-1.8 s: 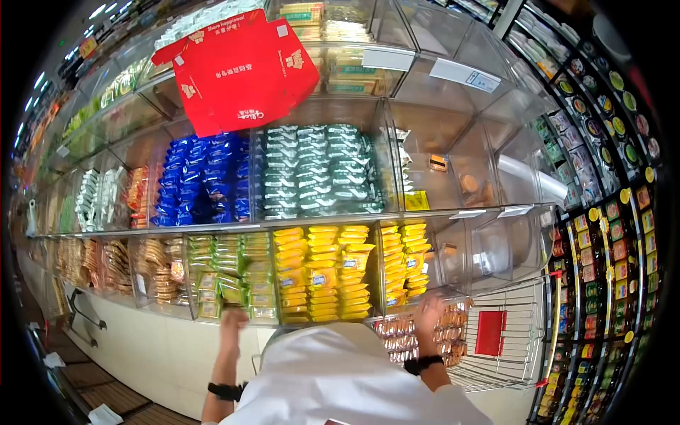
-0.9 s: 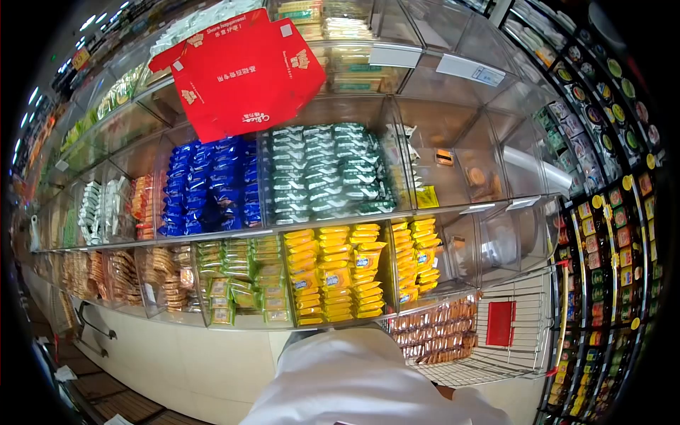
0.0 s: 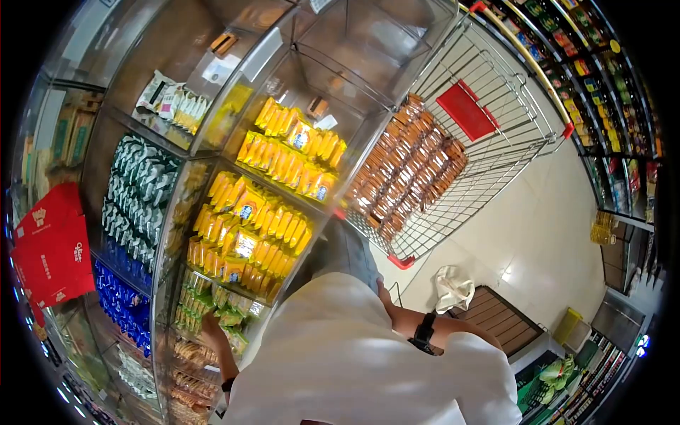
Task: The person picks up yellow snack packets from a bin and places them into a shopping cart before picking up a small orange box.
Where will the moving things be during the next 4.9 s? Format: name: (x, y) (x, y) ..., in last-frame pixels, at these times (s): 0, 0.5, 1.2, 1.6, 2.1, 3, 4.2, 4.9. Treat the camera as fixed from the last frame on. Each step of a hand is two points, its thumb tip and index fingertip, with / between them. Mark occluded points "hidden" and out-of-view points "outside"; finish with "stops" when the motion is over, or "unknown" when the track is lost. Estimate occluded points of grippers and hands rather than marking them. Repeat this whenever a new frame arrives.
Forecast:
single yellow snack packet: hidden hidden hidden hidden hidden (374, 114) (303, 148) (301, 132)
left hand: (211, 316)/(210, 312) (205, 311)/(204, 306) (247, 350)/(245, 347) (242, 333)/(239, 329) (244, 342)/(241, 339) (237, 316)/(235, 312) (240, 319)/(237, 315) (243, 320)/(239, 316)
right hand: (380, 279)/(371, 290) (358, 203)/(361, 202) (347, 213)/(350, 207) (347, 208)/(350, 208) (347, 205)/(348, 205) (376, 114)/(381, 111) (304, 151)/(303, 141) (314, 142)/(297, 129)

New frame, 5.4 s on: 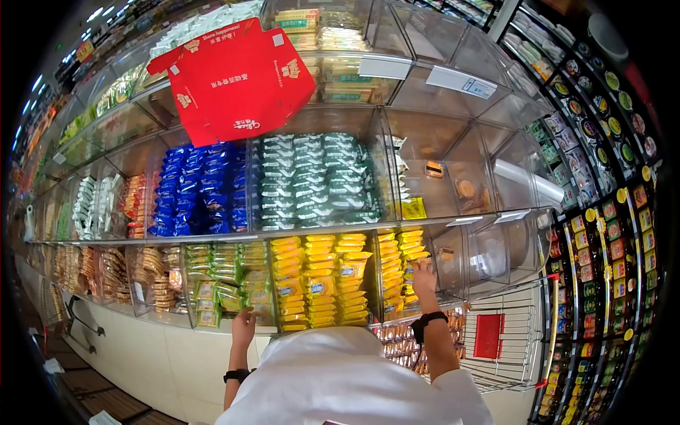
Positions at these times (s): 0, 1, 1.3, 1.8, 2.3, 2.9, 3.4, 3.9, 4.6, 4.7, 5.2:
small orange snack box: (435, 169) (435, 169) (435, 169) (435, 169) (435, 169) (435, 169) (435, 169) (435, 169) (430, 168) (429, 169) (445, 152)
left hand: (253, 316)/(252, 310) (252, 319)/(250, 314) (254, 318)/(251, 314) (254, 319)/(252, 314) (255, 319)/(253, 313) (254, 318)/(254, 311) (255, 320)/(252, 315) (249, 331)/(246, 324) (239, 352)/(239, 348) (239, 350)/(238, 346) (241, 331)/(241, 326)
right hand: (417, 277)/(417, 264) (417, 273)/(415, 262) (413, 275)/(411, 264) (412, 270)/(412, 260) (412, 275)/(419, 256) (420, 273)/(433, 258) (454, 194)/(461, 179) (438, 152)/(445, 146) (432, 172)/(433, 164) (432, 172)/(433, 164) (444, 157)/(443, 148)

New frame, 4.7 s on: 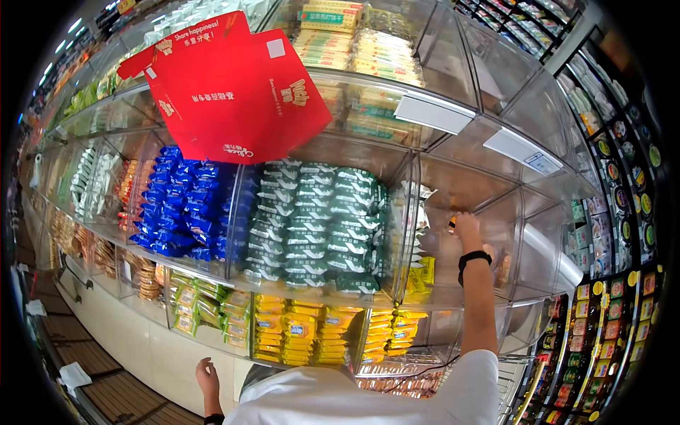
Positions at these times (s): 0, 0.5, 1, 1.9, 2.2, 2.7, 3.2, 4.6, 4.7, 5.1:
small orange snack box: (453, 223) (477, 227) (450, 306) (469, 253) (459, 257) (450, 244) stops
bunch of yellow snack packets: (420, 277) (420, 277) (420, 277) (420, 277) (420, 277) (420, 277) (426, 272) (421, 288) (417, 293) (423, 334)
left hand: (210, 365)/(209, 361) (214, 348)/(215, 343) (214, 337)/(215, 331) (213, 340)/(215, 333) (212, 349)/(214, 342) (217, 356)/(218, 350) (217, 353)/(218, 347) (220, 349)/(222, 344) (218, 346)/(220, 341) (240, 339)/(239, 329)
right hand: (455, 228)/(458, 218) (474, 236)/(477, 220) (470, 315)/(445, 304) (478, 249)/(465, 252) (464, 248)/(465, 256) (434, 273)/(437, 259) (443, 262)/(445, 255) (414, 266)/(410, 268) (407, 266)/(405, 267) (445, 296)/(444, 287)

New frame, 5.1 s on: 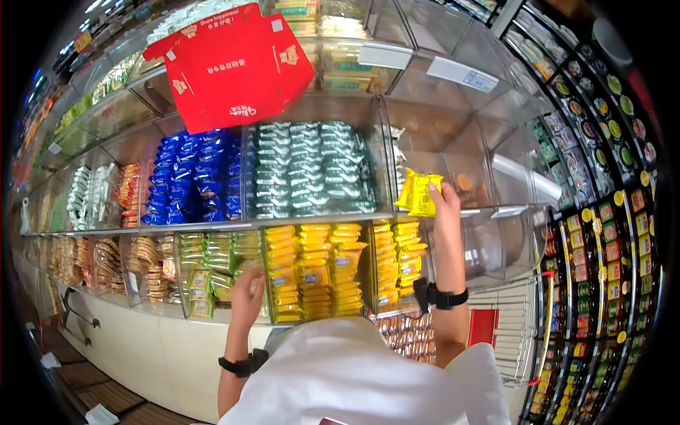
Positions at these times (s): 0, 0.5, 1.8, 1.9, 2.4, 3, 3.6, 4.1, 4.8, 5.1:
bunch of yellow snack packets: (420, 192) (350, 259) (335, 274) (331, 271) (336, 273) (335, 268) stops
left hand: (262, 279)/(260, 270) (338, 261)/(336, 254) (329, 273)/(330, 263) (326, 268)/(325, 259) (330, 276)/(325, 262) (329, 273)/(322, 257) (329, 273)/(321, 256) (329, 274)/(324, 258) stops
right hand: (431, 186)/(428, 183) (371, 242)/(366, 232) (346, 271)/(343, 256) (343, 272)/(341, 261) (338, 275)/(344, 264) (338, 275)/(340, 261) (336, 273)/(340, 264) (337, 275)/(337, 258) (336, 273)/(342, 270) (336, 273)/(342, 270)

